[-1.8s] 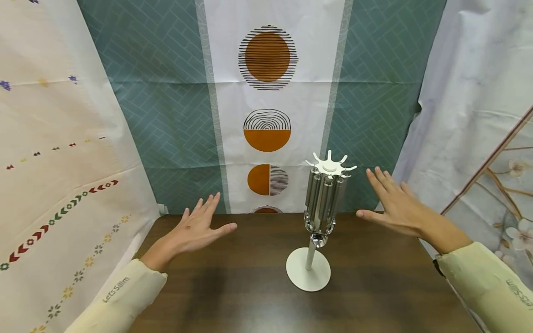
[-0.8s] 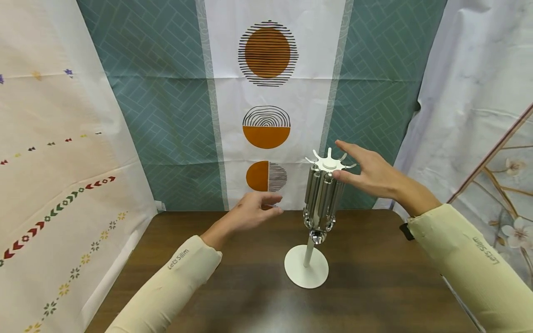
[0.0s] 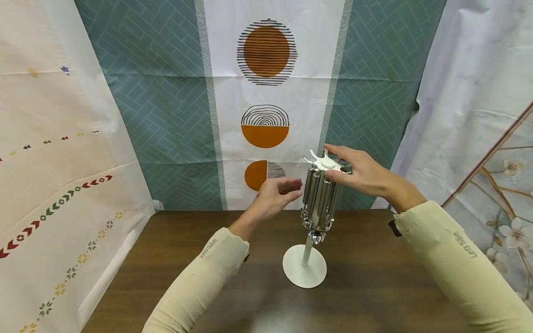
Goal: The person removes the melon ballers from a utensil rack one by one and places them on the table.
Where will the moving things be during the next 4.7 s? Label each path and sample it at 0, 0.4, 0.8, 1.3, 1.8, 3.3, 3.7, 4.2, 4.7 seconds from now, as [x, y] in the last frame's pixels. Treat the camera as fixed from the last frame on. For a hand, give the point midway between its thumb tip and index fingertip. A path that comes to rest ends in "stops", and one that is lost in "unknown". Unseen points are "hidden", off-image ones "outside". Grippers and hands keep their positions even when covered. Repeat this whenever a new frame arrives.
small steel melon baller: [306, 195] [307, 195] [303, 194] [293, 190] [278, 210] [272, 246] [274, 255] [272, 261] [272, 262]
left hand: [300, 188] [307, 190] [304, 191] [292, 188] [279, 208] [271, 242] [273, 251] [272, 258] [272, 258]

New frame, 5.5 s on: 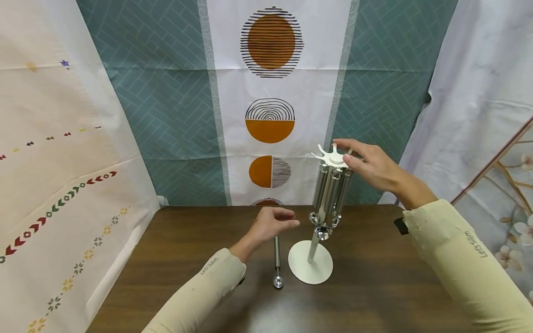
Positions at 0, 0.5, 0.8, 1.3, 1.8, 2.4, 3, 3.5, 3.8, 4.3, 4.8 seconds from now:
small steel melon baller: [317, 192] [317, 192] [319, 195] [316, 195] [309, 195] [299, 197] [285, 214] [276, 223] [273, 229] [270, 238] [266, 245]
left hand: [295, 220] [316, 200] [320, 196] [318, 196] [310, 196] [299, 201] [286, 215] [276, 223] [274, 228] [270, 236] [266, 243]
right hand: [335, 149] [338, 153] [337, 154] [339, 156] [340, 156] [340, 154] [341, 158] stops

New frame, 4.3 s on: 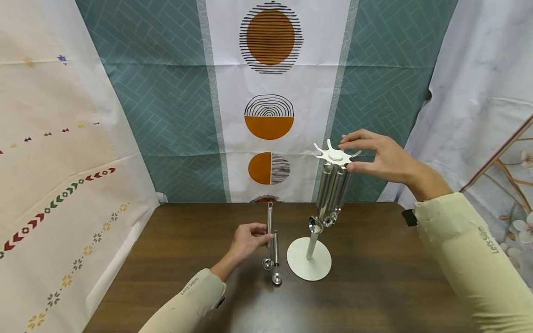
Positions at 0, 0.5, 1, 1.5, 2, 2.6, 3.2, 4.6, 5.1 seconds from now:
small steel melon baller: [269, 235] [265, 242] [263, 250] [262, 255] [263, 257] stops
large steel scoop: [322, 199] [322, 199] [322, 199] [322, 199] [322, 199] [322, 199] [322, 199] [317, 197] [306, 196]
left hand: [269, 233] [265, 240] [262, 248] [262, 252] [262, 253] [262, 252] [284, 224] [314, 198] [305, 197]

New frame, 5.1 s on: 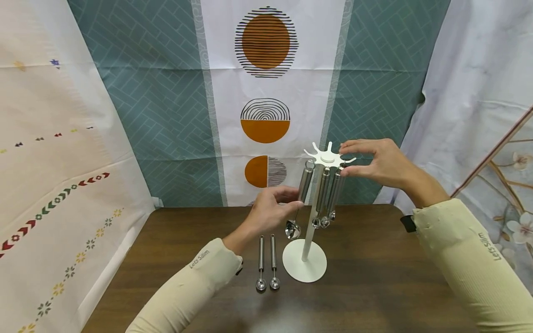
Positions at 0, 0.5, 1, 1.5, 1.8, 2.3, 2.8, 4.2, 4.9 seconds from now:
large steel scoop: [301, 199] [293, 201] [275, 219] [267, 231] [263, 234] [256, 241] [250, 244] [243, 252] [243, 253]
left hand: [301, 200] [290, 202] [274, 217] [267, 229] [262, 232] [255, 238] [248, 241] [242, 248] [241, 249]
right hand: [339, 163] [338, 163] [339, 161] [330, 152] [328, 154] [327, 158] [326, 158] [324, 154] [332, 152]

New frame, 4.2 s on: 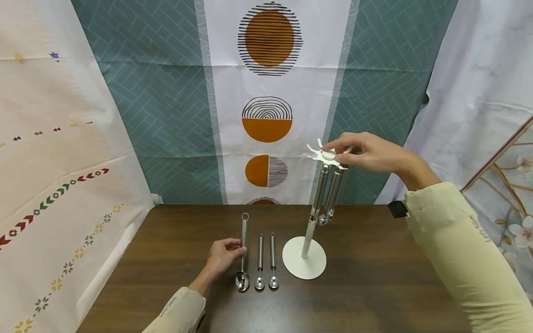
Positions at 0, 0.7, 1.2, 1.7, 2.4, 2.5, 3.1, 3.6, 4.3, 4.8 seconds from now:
large steel scoop: [243, 253] [242, 254] [244, 255] [242, 257] [245, 260] [245, 260] [244, 263] [243, 266] [243, 266] [242, 273]
left hand: [241, 248] [241, 249] [241, 249] [240, 250] [242, 253] [242, 253] [243, 255] [242, 257] [241, 258] [248, 239]
right hand: [327, 156] [335, 154] [343, 158] [351, 164] [346, 160] [342, 157] [323, 155] stops

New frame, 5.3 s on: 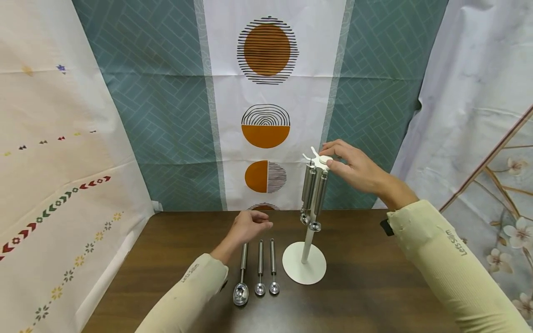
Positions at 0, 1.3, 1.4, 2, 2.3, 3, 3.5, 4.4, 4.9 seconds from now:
narrow steel fruit scoop: [305, 191] [305, 191] [306, 191] [298, 188] [291, 195] [270, 215] [258, 227] [242, 245] [233, 256]
left hand: [268, 223] [305, 187] [307, 188] [298, 185] [290, 193] [271, 210] [257, 221] [242, 239] [232, 249]

